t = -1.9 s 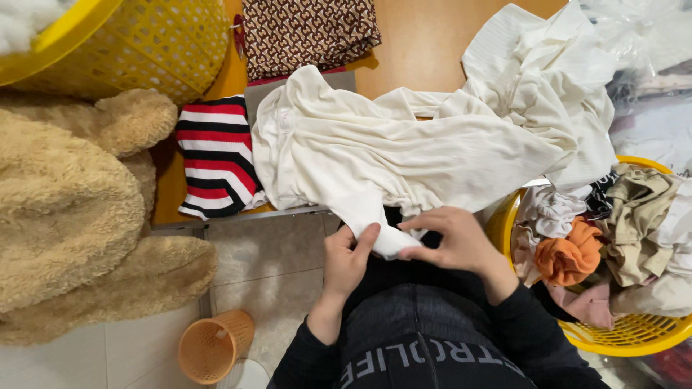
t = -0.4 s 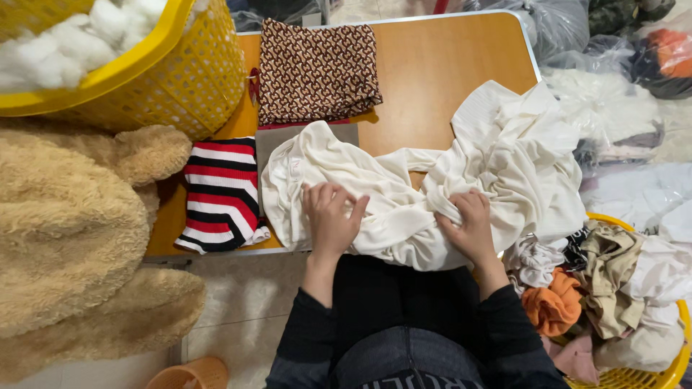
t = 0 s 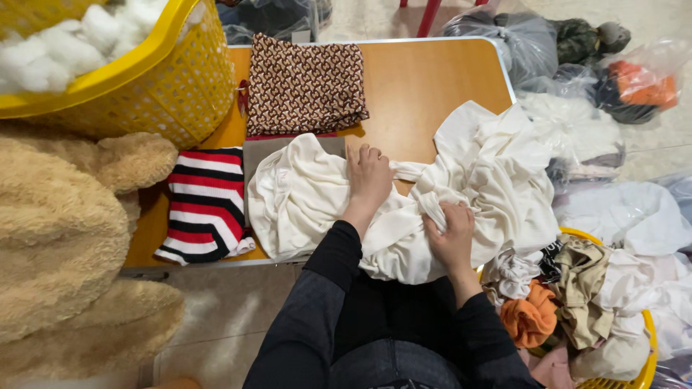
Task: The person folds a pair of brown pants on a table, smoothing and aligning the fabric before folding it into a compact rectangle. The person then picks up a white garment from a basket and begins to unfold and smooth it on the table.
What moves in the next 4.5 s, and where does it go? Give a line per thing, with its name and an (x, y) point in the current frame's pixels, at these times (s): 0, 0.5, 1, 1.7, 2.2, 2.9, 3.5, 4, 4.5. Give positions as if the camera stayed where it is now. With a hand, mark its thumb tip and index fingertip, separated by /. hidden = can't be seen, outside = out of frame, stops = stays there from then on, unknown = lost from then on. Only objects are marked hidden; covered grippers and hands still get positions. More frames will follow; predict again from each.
white garment: (411, 211) (414, 206) (416, 209) (412, 209) (414, 206) (415, 213) (429, 179) (407, 153) (402, 169)
left hand: (396, 170)/(384, 159) (400, 138)/(391, 133) (407, 169)/(385, 160) (399, 191)/(390, 187) (438, 227)/(430, 211) (373, 182)/(362, 168) (370, 161)/(367, 155) (380, 190)/(373, 161) (347, 216)/(355, 198)
right hand: (425, 217)/(434, 210) (433, 213)/(446, 200) (433, 215)/(445, 202) (431, 220)/(437, 208) (452, 239)/(452, 218) (461, 220)/(482, 202) (589, 124)/(587, 125) (492, 199)/(521, 174) (538, 154)/(546, 135)

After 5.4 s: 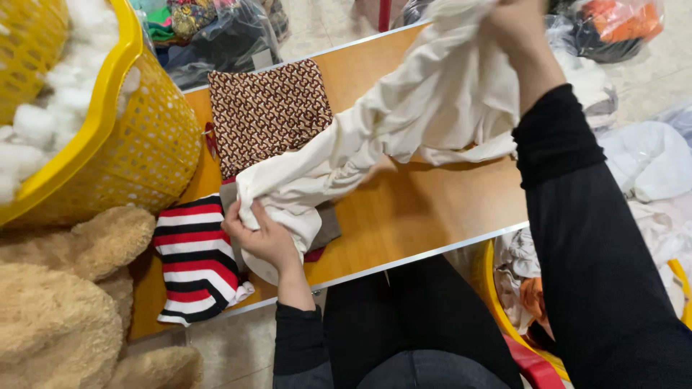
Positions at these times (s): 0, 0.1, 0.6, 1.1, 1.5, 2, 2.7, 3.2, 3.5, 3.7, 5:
white garment: (373, 130) (373, 134) (373, 142) (395, 164) (395, 173) (356, 191) (360, 193) (352, 183) (349, 181) (351, 184) (357, 191)
left hand: (257, 207)/(242, 205) (273, 198)/(250, 188) (305, 216)/(277, 185) (267, 222)/(267, 199) (268, 232)/(257, 207) (171, 220)/(147, 189) (372, 203)/(355, 177) (367, 197)/(347, 172) (365, 196)/(337, 167) (364, 194)/(335, 168) (411, 208)/(404, 185)

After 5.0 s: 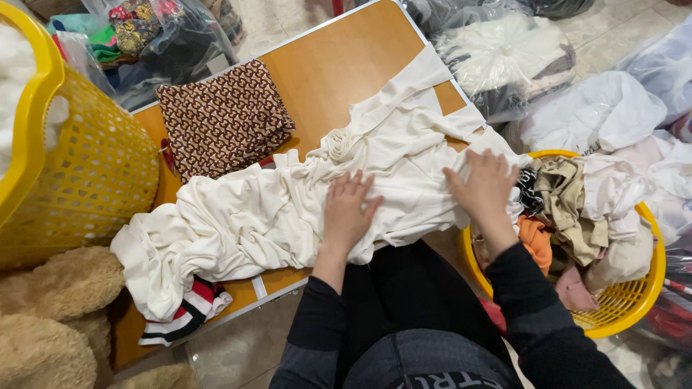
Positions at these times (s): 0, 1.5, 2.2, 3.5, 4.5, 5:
left hand: (379, 197)/(369, 175) (372, 220)/(368, 206) (363, 218)/(361, 220) (369, 233)/(360, 219) (256, 229)/(239, 214) (236, 260)/(230, 255)
right hand: (444, 173)/(469, 152) (508, 201)/(499, 188) (464, 107)/(475, 61) (394, 173)/(418, 142) (379, 198)/(379, 166) (393, 192)/(386, 177)

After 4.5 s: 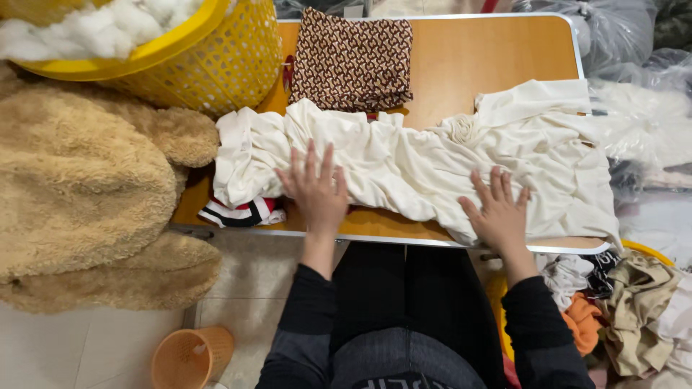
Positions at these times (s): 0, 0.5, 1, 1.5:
white garment: (416, 168) (420, 171) (424, 171) (427, 179)
left hand: (345, 172)/(337, 152) (315, 190)/(311, 184) (396, 159)/(393, 135) (397, 156)/(409, 148)
right hand: (460, 199)/(474, 170) (476, 199)/(476, 182) (432, 213)/(436, 193) (429, 223)/(451, 185)

